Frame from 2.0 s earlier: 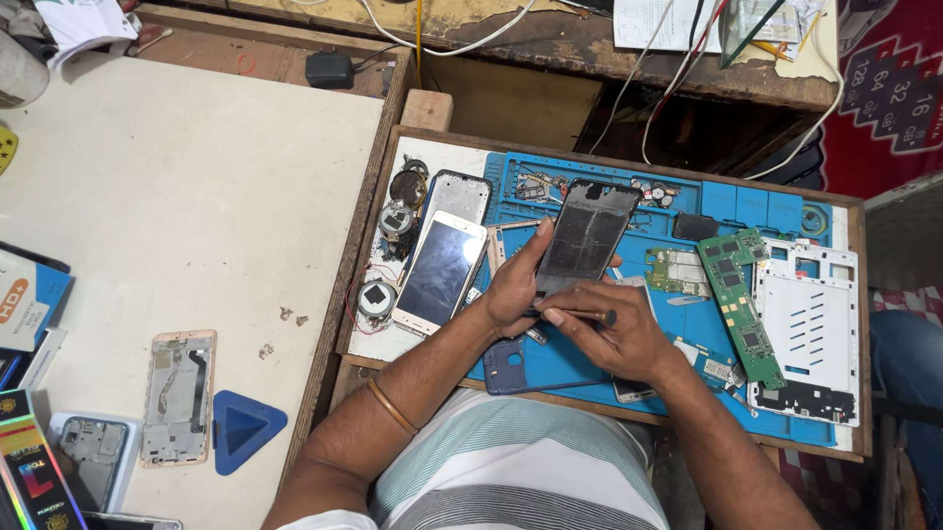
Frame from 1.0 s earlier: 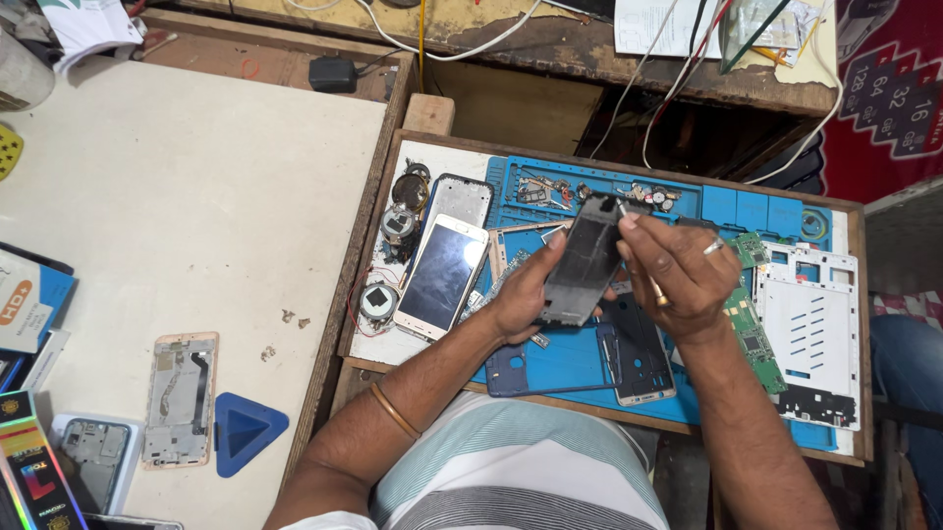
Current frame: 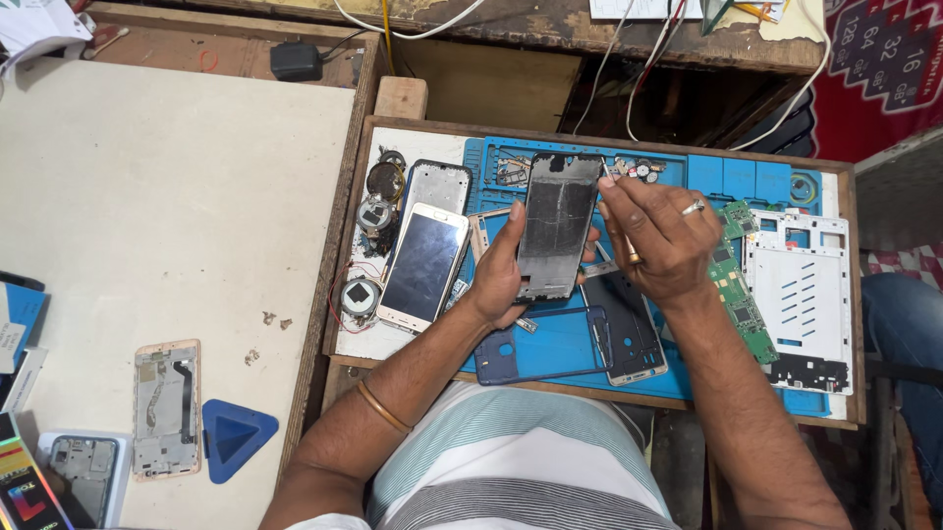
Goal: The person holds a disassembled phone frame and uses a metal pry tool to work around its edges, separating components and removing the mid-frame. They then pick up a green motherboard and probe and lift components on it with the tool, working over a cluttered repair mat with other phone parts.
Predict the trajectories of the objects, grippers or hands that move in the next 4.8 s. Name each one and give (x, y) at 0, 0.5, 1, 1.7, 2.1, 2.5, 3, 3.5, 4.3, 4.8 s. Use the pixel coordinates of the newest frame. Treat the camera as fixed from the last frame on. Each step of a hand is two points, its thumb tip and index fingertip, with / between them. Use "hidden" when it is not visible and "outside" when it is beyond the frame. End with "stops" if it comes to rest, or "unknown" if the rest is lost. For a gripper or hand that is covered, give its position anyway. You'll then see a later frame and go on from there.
black and grey phone mid-frame: (557, 227) (563, 240) (568, 241) (575, 236) (577, 230) (571, 250) (563, 241) (561, 261) (564, 269) (570, 279)
metal pry tool with copper handle: (619, 213) (645, 188) (638, 194) (632, 205) (630, 215) (640, 209) (633, 266) (617, 292) (619, 289) (640, 280)
left hand: (514, 205)/(584, 211) (516, 213)/(587, 221) (529, 221)/(582, 216) (547, 233)/(584, 226) (554, 238)/(579, 225) (533, 223)/(590, 234) (518, 212)/(564, 216) (532, 233)/(542, 208) (570, 276)/(555, 251) (541, 221)/(551, 209)
right hand: (602, 203)/(602, 183) (620, 181)/(612, 164) (607, 187)/(614, 180) (610, 191)/(621, 182) (606, 201)/(617, 194) (614, 195)/(626, 190) (595, 239)/(592, 247) (584, 275)/(593, 269) (588, 278)/(596, 263) (605, 259)/(596, 268)

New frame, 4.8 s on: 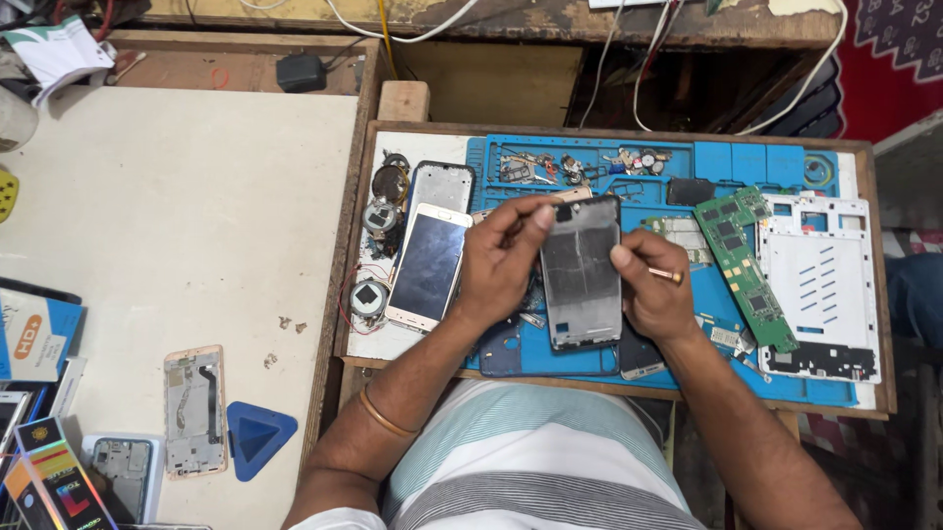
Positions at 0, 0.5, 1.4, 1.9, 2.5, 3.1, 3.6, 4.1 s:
black and grey phone mid-frame: (581, 272) (571, 276) (567, 284) (565, 286) (562, 285) (557, 288) (557, 290) (574, 259)
metal pry tool with copper handle: (653, 271) (640, 253) (629, 259) (626, 261) (624, 262) (618, 265) (618, 266) (645, 246)
left hand: (546, 216)/(558, 203) (535, 205)/(548, 208) (548, 218)/(558, 206) (546, 221)/(557, 210) (547, 222)/(556, 215) (546, 221)/(545, 224) (542, 219)/(539, 229) (541, 218)/(546, 187)
right hand: (616, 251)/(608, 260) (607, 250)/(602, 268) (595, 259)/(590, 275) (588, 266)/(589, 276) (586, 270)/(587, 278) (579, 274)/(581, 280) (581, 271)/(580, 283) (608, 241)/(601, 256)

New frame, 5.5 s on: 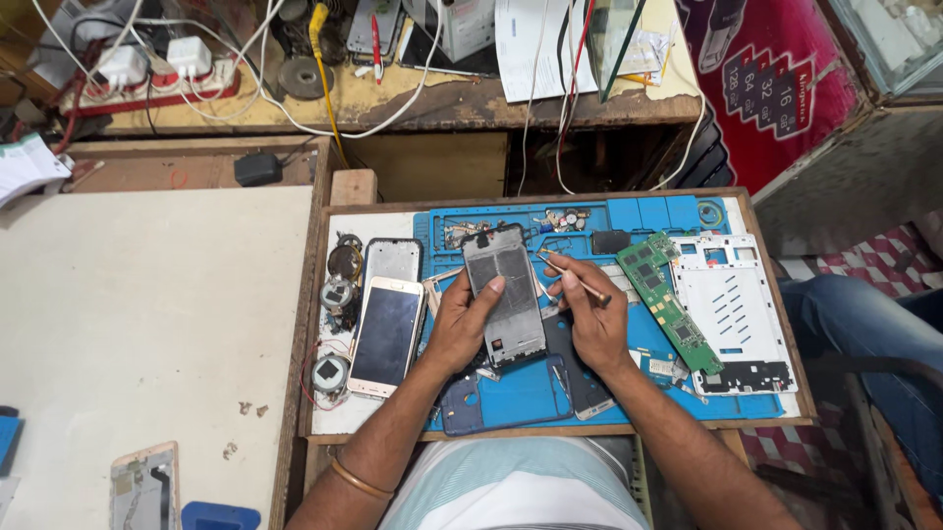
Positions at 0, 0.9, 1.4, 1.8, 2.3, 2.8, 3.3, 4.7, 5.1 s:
black and grey phone mid-frame: (505, 296) (509, 311) (457, 273) (445, 272) (445, 277) (453, 278) (486, 287) (511, 298) (504, 290)
metal pry tool with copper handle: (573, 280) (568, 298) (548, 334) (542, 348) (546, 324) (538, 338) (523, 358) (565, 276) (606, 303)
left hand: (499, 280)/(512, 267) (504, 306)/(515, 280) (435, 267)/(459, 242) (418, 289)/(452, 239) (414, 296)/(457, 242) (429, 301)/(467, 248) (437, 273)/(493, 250) (468, 270)/(532, 269) (478, 279)/(522, 259)
right hand: (568, 276)/(552, 257) (551, 294)/(550, 276) (530, 330)/(522, 322) (518, 343)/(513, 343) (527, 319)/(522, 312) (519, 338)/(511, 332) (508, 366)/(495, 359) (545, 266)/(540, 255) (586, 297)/(578, 282)

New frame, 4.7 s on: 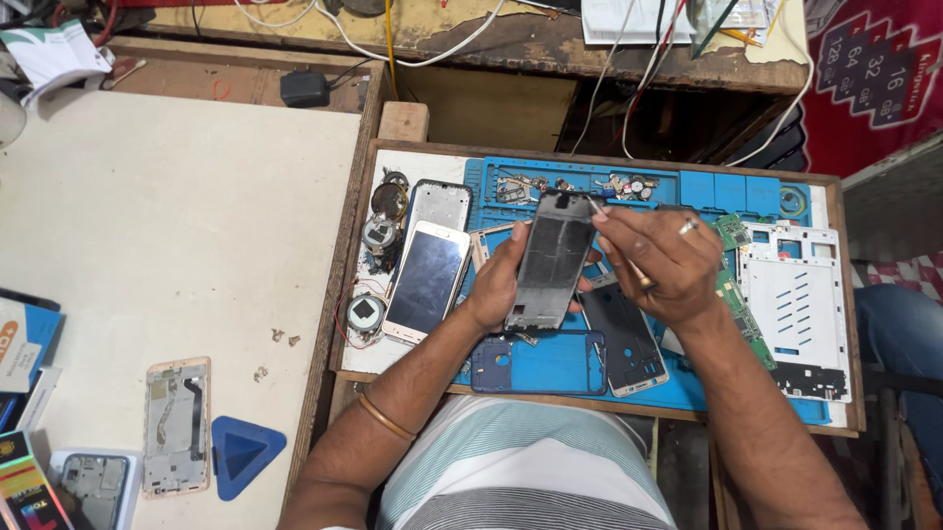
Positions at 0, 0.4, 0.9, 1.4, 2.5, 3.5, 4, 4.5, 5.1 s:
black and grey phone mid-frame: (553, 262) (547, 252) (547, 237) (575, 260) (562, 242) (572, 266) (558, 255) (550, 245) (545, 241)
metal pry tool with copper handle: (620, 247) (653, 282) (646, 284) (641, 293) (639, 288) (655, 275) (646, 284) (632, 300) (624, 303)
left hand: (512, 227)/(578, 234) (524, 237)/(570, 223) (561, 268)/(546, 189) (588, 306)/(574, 218) (575, 298)/(549, 224) (576, 312)/(564, 220) (546, 269)/(546, 195) (527, 244)/(544, 200) (518, 232)/(543, 216)
right hand: (599, 234)/(597, 221) (632, 272)/(627, 255) (629, 278)/(627, 251) (629, 290)/(615, 274) (627, 284)/(615, 266) (637, 262)/(635, 246) (629, 275)/(627, 259) (614, 290)/(612, 271) (609, 295)/(604, 273)

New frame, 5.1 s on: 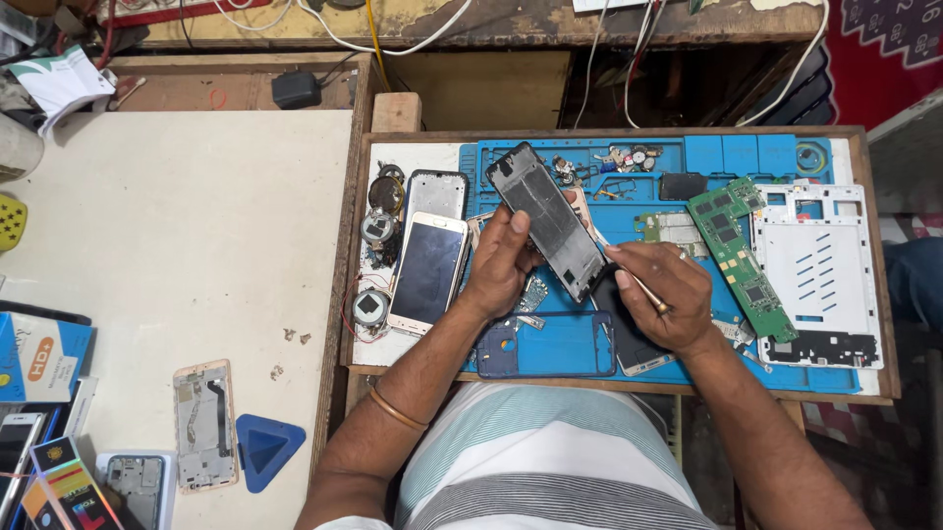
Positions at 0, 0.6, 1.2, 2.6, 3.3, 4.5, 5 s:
black and grey phone mid-frame: (550, 221) (560, 232) (585, 288) (590, 290) (593, 294) (587, 277) (544, 221)
metal pry tool with copper handle: (635, 278) (625, 279) (648, 264) (652, 262) (645, 288) (630, 297) (568, 324)
left hand: (520, 214)/(547, 195) (535, 214)/(562, 192) (578, 270)/(611, 247) (584, 275)/(614, 247) (595, 293)/(609, 241) (577, 292)/(604, 257) (514, 226)/(564, 195)
right hand: (620, 271)/(612, 249) (608, 272)/(602, 249) (633, 256)/(633, 234) (637, 253)/(634, 234) (629, 282)/(625, 258) (616, 299)/(608, 272) (554, 324)/(538, 306)

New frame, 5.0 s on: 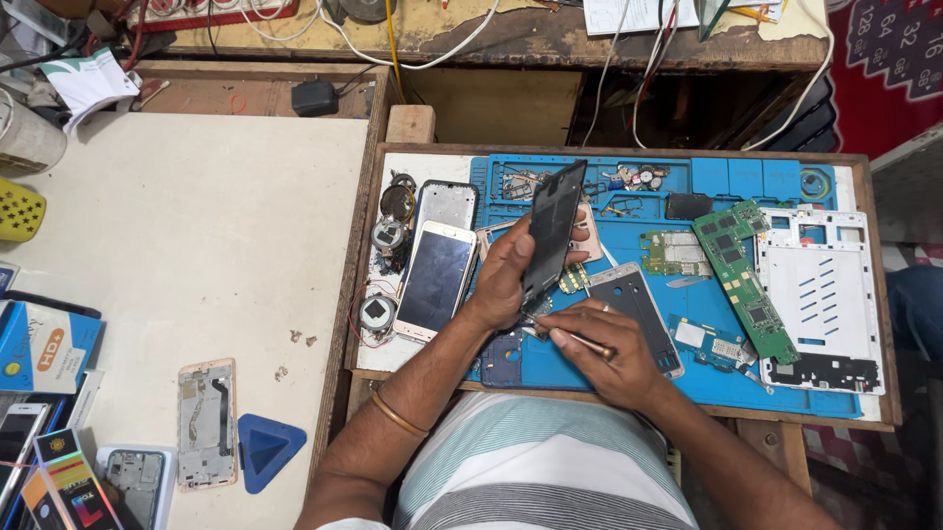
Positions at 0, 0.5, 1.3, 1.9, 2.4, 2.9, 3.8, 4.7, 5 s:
black and grey phone mid-frame: (551, 236) (534, 228) (554, 242) (575, 273) (576, 270) (572, 280) (561, 284) (584, 298) (588, 272)
metal pry tool with copper handle: (570, 339) (580, 325) (607, 300) (653, 279) (665, 278) (648, 286) (637, 287) (646, 295) (597, 323)
left hand: (521, 239)/(571, 210) (491, 224)/(557, 202) (514, 216)/(583, 220) (545, 240)/(606, 271) (540, 237)/(605, 262) (538, 241)/(603, 264) (527, 243)/(595, 270) (568, 261)/(611, 305) (556, 257)/(598, 275)
right hand: (556, 338)/(541, 320) (565, 326)/(554, 308) (594, 287)/(592, 268) (638, 264)/(640, 242) (649, 263)/(646, 243) (634, 275)/(633, 253) (617, 279)/(617, 256) (629, 282)/(626, 262) (581, 319)/(575, 299)

